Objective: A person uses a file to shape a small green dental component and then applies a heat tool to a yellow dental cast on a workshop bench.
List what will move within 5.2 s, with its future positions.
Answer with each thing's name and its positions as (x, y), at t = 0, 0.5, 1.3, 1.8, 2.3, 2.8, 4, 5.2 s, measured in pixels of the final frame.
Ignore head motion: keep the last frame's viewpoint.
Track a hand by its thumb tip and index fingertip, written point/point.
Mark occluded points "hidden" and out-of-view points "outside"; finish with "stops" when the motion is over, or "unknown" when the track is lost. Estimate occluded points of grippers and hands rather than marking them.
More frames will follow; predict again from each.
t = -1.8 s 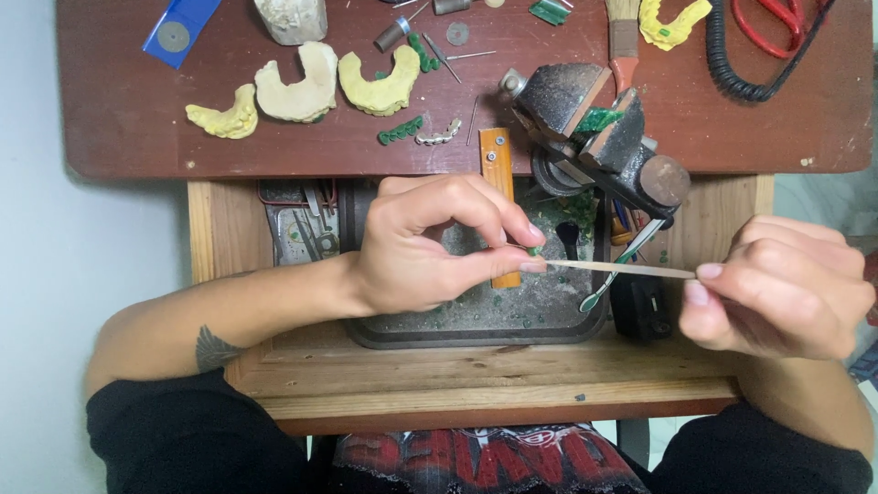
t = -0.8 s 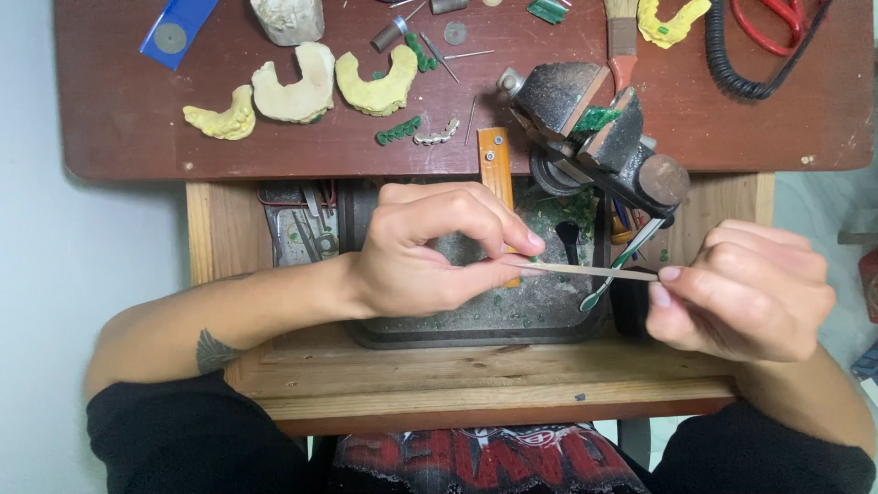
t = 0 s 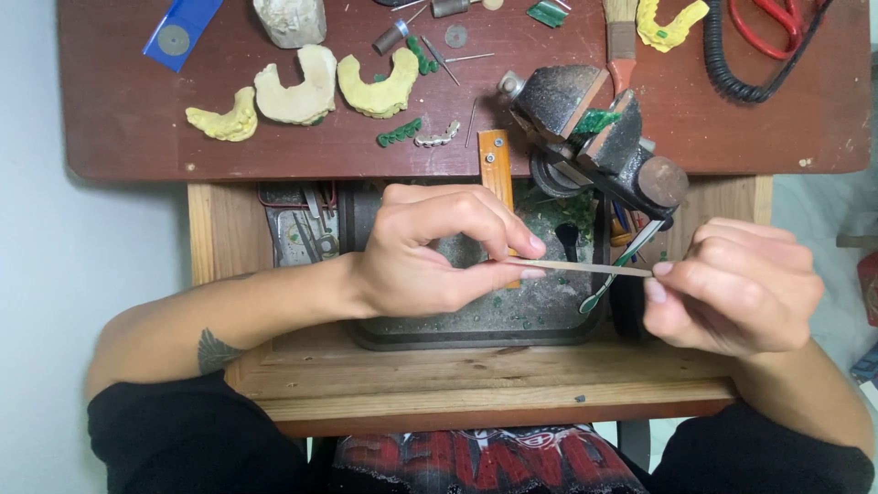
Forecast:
thin metal needle file: (584, 268) (639, 255) (602, 264) (594, 266) (593, 263) (632, 253) (588, 259) (602, 265)
small green wax dental piece: (531, 261) (539, 247) (530, 255) (528, 259) (529, 258) (531, 230) (530, 255) (528, 257)
left hand: (533, 266)/(506, 262) (541, 264)/(531, 259) (533, 265)/(517, 249) (533, 265)/(517, 253) (536, 274)/(524, 251) (534, 252)/(533, 243) stops
right hand: (652, 282)/(670, 265) (708, 268)/(731, 255) (670, 267)/(688, 260) (660, 271)/(680, 265) (656, 278)/(674, 265) (699, 265)/(723, 252) (658, 270)/(674, 260) (668, 272)/(688, 262)

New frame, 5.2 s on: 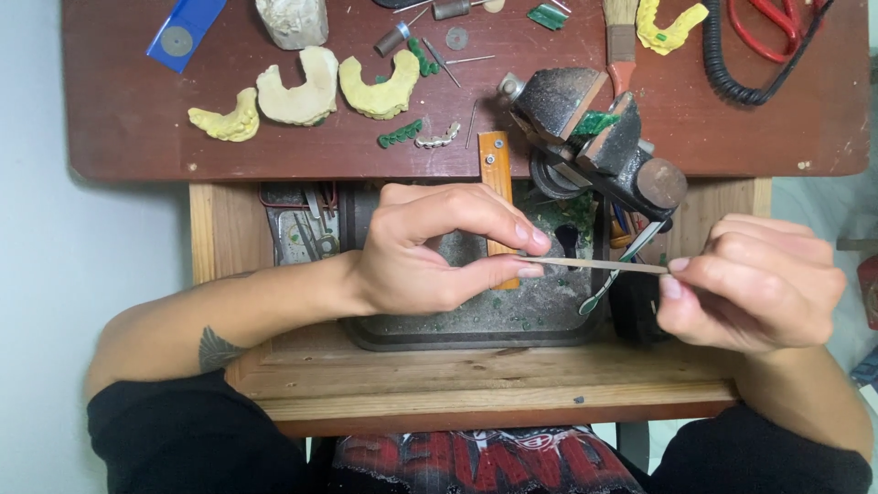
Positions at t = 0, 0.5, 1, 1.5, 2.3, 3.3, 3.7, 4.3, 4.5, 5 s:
thin metal needle file: (601, 265) (598, 263) (583, 259) (636, 256) (606, 265) (607, 269) (584, 261) (590, 261) (573, 259) (584, 261)
left hand: (538, 270)/(527, 239) (535, 270)/(526, 240) (537, 268)/(528, 238) (536, 269)/(521, 232) (536, 285)/(525, 252) (536, 286)/(514, 258) (537, 279)/(512, 247) (540, 277)/(517, 248) stops
right hand: (666, 272)/(686, 262) (662, 270)/(679, 261) (647, 269)/(665, 259) (705, 263)/(728, 253) (669, 269)/(693, 255) (670, 275)/(691, 264) (646, 270)/(667, 263) (653, 269)/(673, 262) (632, 267)/(653, 261) (647, 267)/(664, 261)

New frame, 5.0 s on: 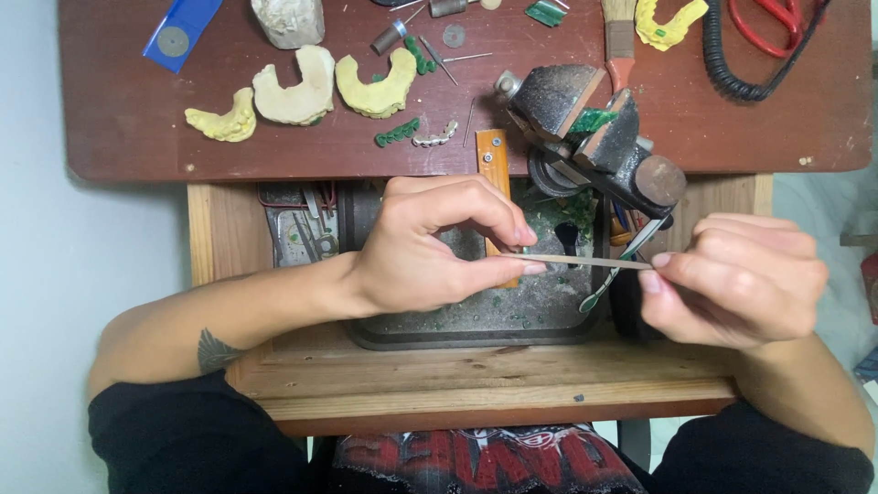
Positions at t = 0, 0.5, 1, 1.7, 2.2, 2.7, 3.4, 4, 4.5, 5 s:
thin metal needle file: (583, 261) (587, 262) (571, 256) (583, 257) (582, 258) (576, 256) (592, 264) (587, 257) (633, 252) (620, 259)
right hand: (647, 267)/(664, 260) (654, 269)/(668, 262) (629, 266)/(649, 260) (644, 264)/(664, 257) (645, 265)/(665, 255) (631, 266)/(652, 259) (654, 269)/(673, 263) (642, 270)/(666, 264) (696, 262)/(726, 249) (682, 271)/(706, 260)

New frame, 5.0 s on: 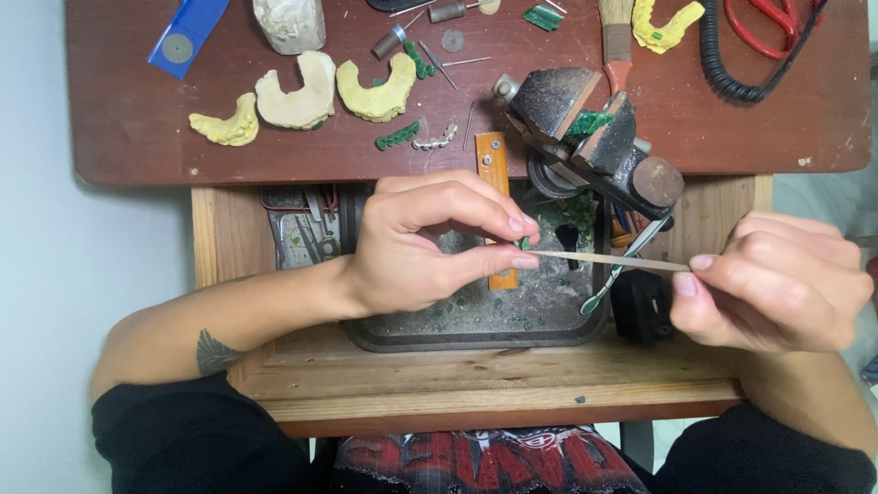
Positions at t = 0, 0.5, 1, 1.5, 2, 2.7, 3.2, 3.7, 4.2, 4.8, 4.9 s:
thin metal needle file: (617, 259) (591, 255) (589, 259) (594, 262) (600, 261) (606, 263) (597, 264) (586, 261) (587, 260) (591, 261) (600, 261)
small green wax dental piece: (524, 243) (527, 251) (526, 251) (525, 251) (525, 249) (525, 252) (530, 260) stops
left hand: (533, 267)/(518, 237) (535, 273)/(519, 248) (535, 271)/(520, 250) (535, 270)/(519, 248) (533, 266)/(514, 244) (536, 274)/(517, 245) (538, 284)/(521, 252) (537, 279)/(520, 254) (532, 277)/(515, 248) stops
right hand: (679, 271)/(703, 261) (649, 264)/(671, 258) (646, 268)/(671, 261) (654, 266)/(679, 262) (660, 268)/(680, 261) (669, 268)/(689, 257) (660, 271)/(681, 264) (643, 270)/(665, 260) (644, 273)/(671, 264) (651, 272)/(676, 262) (661, 273)/(684, 262)

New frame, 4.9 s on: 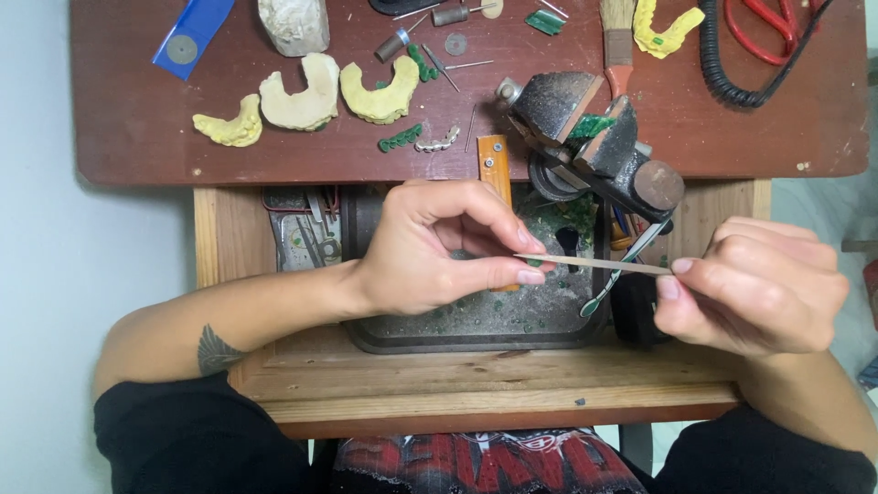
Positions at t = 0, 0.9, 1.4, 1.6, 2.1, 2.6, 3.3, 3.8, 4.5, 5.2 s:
thin metal needle file: (601, 263) (626, 254) (605, 262) (590, 259) (590, 259) (601, 263) (595, 265) (624, 253) (591, 264) (585, 258)
left hand: (533, 284)/(520, 249) (532, 280)/(523, 231) (531, 278)/(527, 233) (535, 275)/(529, 233) (531, 275)/(530, 236) (531, 272)/(530, 236) (531, 274)/(529, 241) (529, 280)/(528, 251) (536, 271)/(519, 255) (534, 269)/(510, 237)
right hand: (662, 275)/(685, 265) (694, 261)/(713, 251) (665, 273)/(688, 266) (647, 270)/(672, 263) (650, 270)/(672, 263) (663, 273)/(687, 262) (660, 276)/(681, 265) (693, 266)/(716, 256) (651, 275)/(674, 268) (650, 265)/(671, 258)

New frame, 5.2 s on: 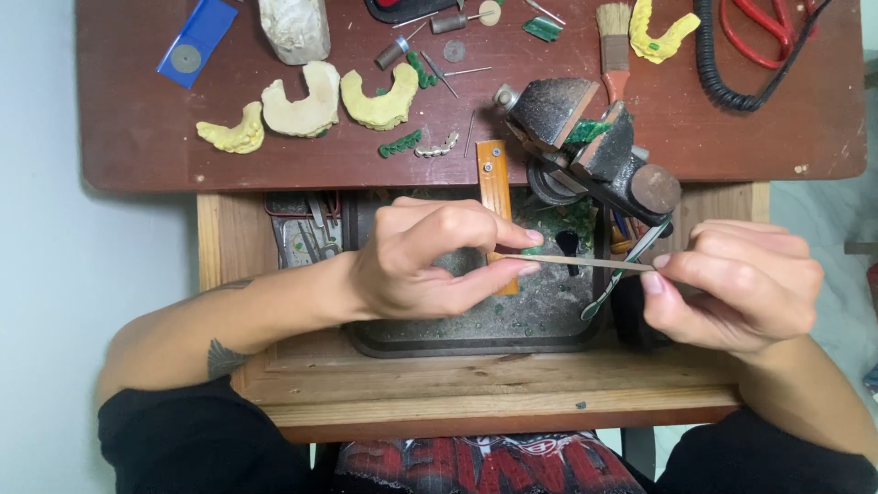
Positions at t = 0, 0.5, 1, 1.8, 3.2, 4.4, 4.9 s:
thin metal needle file: (583, 261) (588, 263) (577, 262) (578, 263) (586, 275) (589, 266) (624, 254)
small green wax dental piece: (531, 252) (530, 265) (529, 262) (529, 266) (526, 267) (531, 271) (531, 243)
left hand: (533, 272)/(508, 241) (534, 280)/(496, 256) (533, 279)/(492, 249) (530, 284)/(488, 253) (523, 279)/(488, 257) (529, 296)/(505, 267) (530, 258)/(524, 246)
right hand: (648, 268)/(668, 261) (656, 264)/(673, 257) (637, 268)/(656, 261) (639, 272)/(658, 262) (645, 279)/(669, 270) (654, 277)/(678, 268) (693, 267)/(712, 257)

